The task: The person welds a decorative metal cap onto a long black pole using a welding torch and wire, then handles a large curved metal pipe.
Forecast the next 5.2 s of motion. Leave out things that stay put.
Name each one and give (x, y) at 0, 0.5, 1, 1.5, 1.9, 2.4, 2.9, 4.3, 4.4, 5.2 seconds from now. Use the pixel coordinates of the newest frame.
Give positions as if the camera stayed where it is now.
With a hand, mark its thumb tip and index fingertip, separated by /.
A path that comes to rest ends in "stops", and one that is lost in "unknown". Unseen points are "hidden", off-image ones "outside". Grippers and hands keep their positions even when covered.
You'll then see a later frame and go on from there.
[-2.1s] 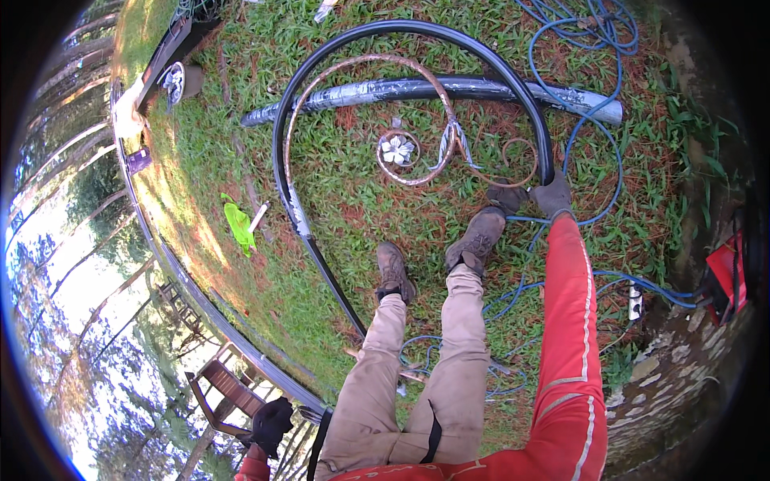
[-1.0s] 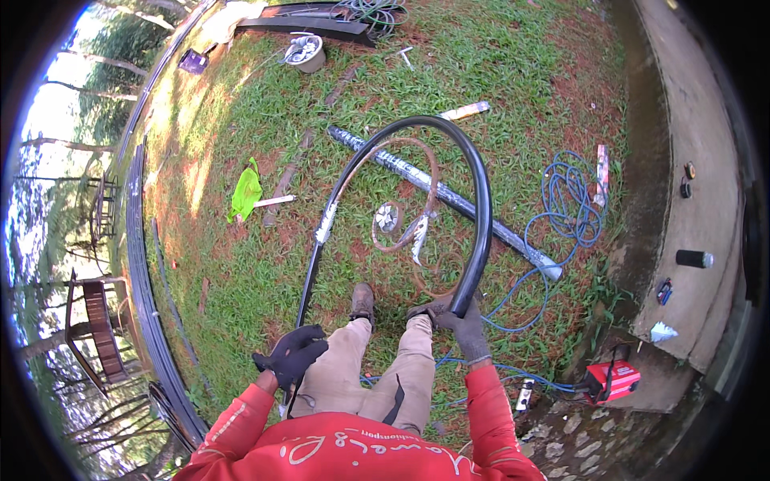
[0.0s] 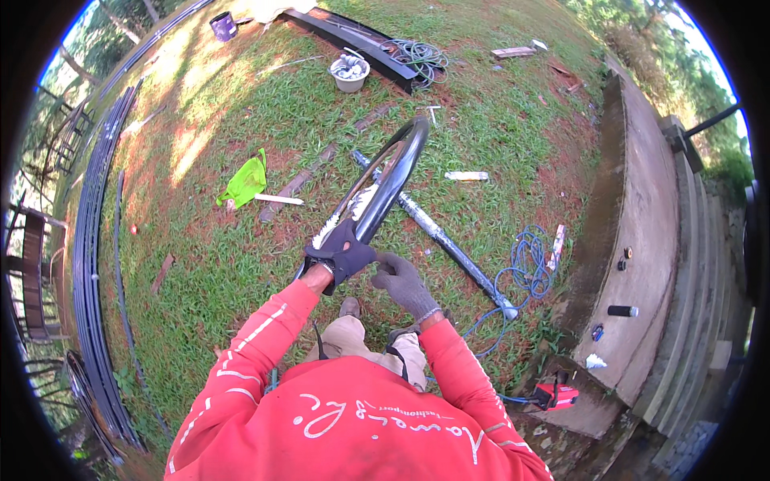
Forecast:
curved black metal pole with scrollwork and silver cap: (355, 216) (399, 289) (507, 343) (537, 294) (494, 271) (452, 283) (410, 319) (421, 310) (421, 311) (386, 330)
left hand: (372, 253)/(356, 236) (388, 271)/(374, 256) (487, 304)/(476, 289) (475, 274)/(467, 263) (417, 205)/(411, 200) (369, 155)/(356, 158) (342, 134)/(326, 139) (329, 178)/(322, 181) (325, 175)/(320, 178) (362, 232)/(358, 231)
right hand: (376, 280)/(376, 259) (459, 363)/(459, 364) (548, 249)/(537, 255) (535, 189)/(522, 194) (472, 143)/(472, 155) (451, 221)/(453, 233) (412, 319)/(421, 328) (394, 339)/(404, 349) (390, 337)/(401, 347) (233, 322)/(226, 327)

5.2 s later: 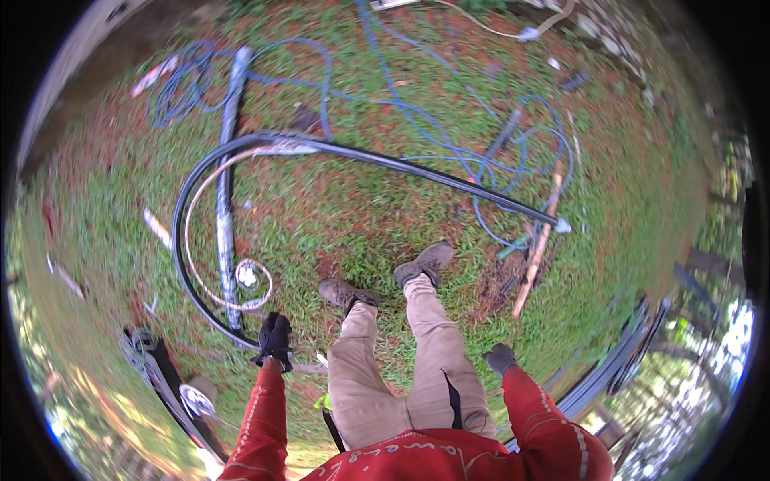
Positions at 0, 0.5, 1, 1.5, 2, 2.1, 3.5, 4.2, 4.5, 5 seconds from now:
curved black metal pole with scrollwork and silver cap: (361, 155) (361, 155) (361, 155) (361, 155) (361, 155) (361, 155) (511, 206) (531, 217) (528, 217) (521, 216)
blue ground cable with bare copper end: (553, 114) (553, 114) (553, 114) (553, 114) (553, 114) (553, 114) (553, 114) (552, 165) (550, 147) (545, 157)
left hand: (283, 314)/(285, 317) (376, 232)/(369, 240) (466, 185)/(457, 177) (538, 151)/(534, 152) (594, 238)/(588, 232) (601, 241)/(595, 235) (546, 201)/(553, 209) (564, 198)/(568, 201) (564, 181)/(567, 182) (555, 190)/(566, 196)
right hand: (483, 353)/(493, 352) (491, 353)/(493, 355) (477, 363)/(472, 370) (466, 352)/(458, 358) (532, 306)/(524, 308) (547, 297)/(539, 297) (519, 209)/(512, 224) (530, 207)/(525, 215) (526, 206)/(523, 214) (519, 206)/(516, 213)

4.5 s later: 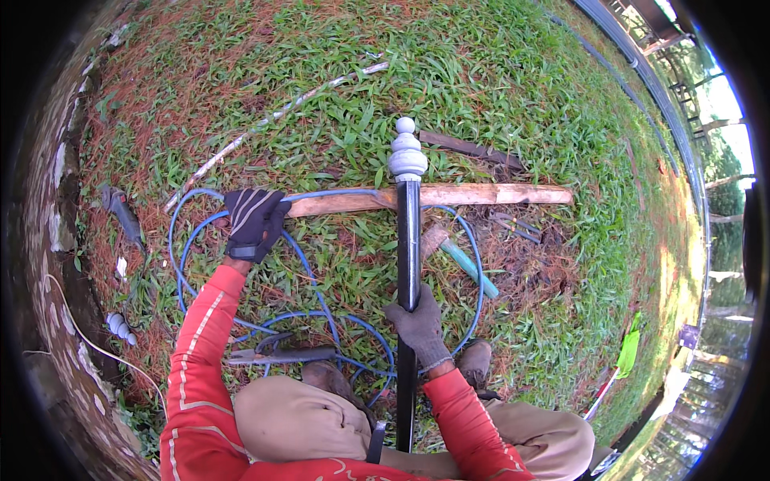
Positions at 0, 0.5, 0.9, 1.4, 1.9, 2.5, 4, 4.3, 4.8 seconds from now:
welding electrode holder with blue lead: (286, 355) (286, 355) (286, 355) (286, 355) (286, 355) (286, 355) hidden (735, 256) (506, 253)
blue ground cable with bare copper end: (241, 198) (263, 225) (276, 227) (280, 238) (281, 231) (253, 243) stops
left hand: (286, 206)/(284, 198) (318, 222)/(319, 191) (365, 219)/(365, 215) (364, 227)/(365, 216) (365, 205)/(361, 206) (298, 223)/(276, 194) (327, 337)/(324, 325) (321, 352)/(314, 344) (285, 377)/(276, 376)
right hand: (389, 304)/(405, 296) (390, 299)/(403, 291) (388, 305)/(406, 295) (388, 306)/(405, 295) (388, 310)/(405, 296) (382, 294)/(403, 274) (726, 210)/(699, 150) (684, 265)/(688, 255) (484, 299)/(495, 287)

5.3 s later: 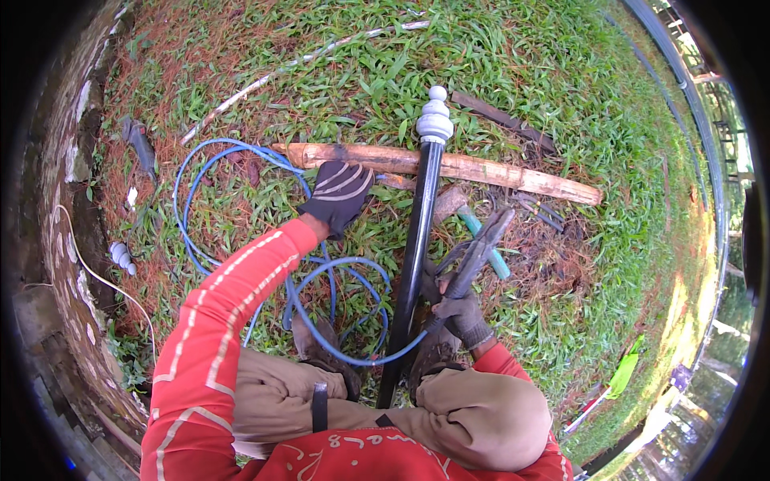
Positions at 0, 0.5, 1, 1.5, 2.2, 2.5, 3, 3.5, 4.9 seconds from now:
welding electrode holder with blue lead: (475, 259) (466, 255) (466, 255) (459, 248) (482, 239) (465, 238) stops
left hand: (354, 204)/(361, 189) (381, 167)/(378, 160) (385, 155)/(382, 160) (387, 173)/(371, 180) (372, 165)/(366, 166) (369, 183)/(370, 179) (363, 182)/(369, 173) (364, 165)/(362, 156) (368, 170)/(359, 172)
right hand: (437, 307)/(444, 285) (433, 317)/(440, 296) (429, 317)/(437, 297) (427, 309)/(433, 290) (451, 292)/(450, 263) (436, 304)/(439, 284) (431, 307)/(437, 285) (432, 305)/(436, 282) (432, 290)/(435, 273)

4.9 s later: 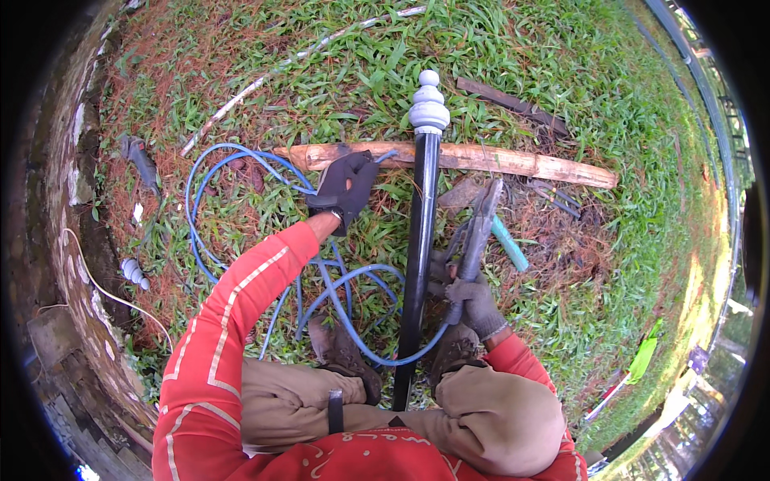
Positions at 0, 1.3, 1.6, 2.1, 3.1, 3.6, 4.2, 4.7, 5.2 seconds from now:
welding electrode holder with blue lead: (479, 233) (481, 209) stops
left hand: (375, 166)/(367, 169) (493, 267)/(482, 267) (490, 268)/(477, 264) (490, 265)/(495, 260) (489, 263)/(498, 254) stops
right hand: (450, 288)/(453, 270) (495, 266)/(510, 234) (495, 268)/(512, 236) (489, 269)/(506, 237) (487, 265)/(504, 233) (487, 266)/(503, 233) (489, 267)/(506, 235) (486, 270)/(504, 237) (482, 270)/(500, 236)

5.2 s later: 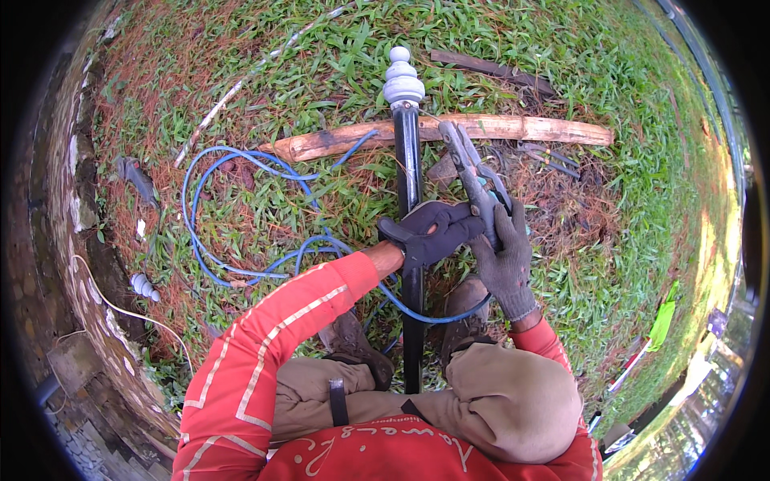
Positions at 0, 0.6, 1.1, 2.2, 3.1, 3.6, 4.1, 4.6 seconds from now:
welding electrode holder with blue lead: (472, 180) (473, 180) (472, 180) (474, 180) (473, 179) (470, 177) (490, 176) (473, 171)
left hand: (483, 227)/(489, 220) (485, 225)/(485, 220) (482, 226)/(488, 217) (482, 228)/(487, 220) (481, 226)/(485, 219) (476, 216)/(477, 221) (475, 213)/(477, 219) (472, 221)/(472, 223)
right hand: (479, 238)/(494, 202) (480, 238)/(493, 201) (480, 237)/(492, 201) (480, 236)/(493, 201) (478, 232)/(489, 198) (476, 232)/(482, 205) (482, 224)/(484, 208) (475, 223)/(488, 191)

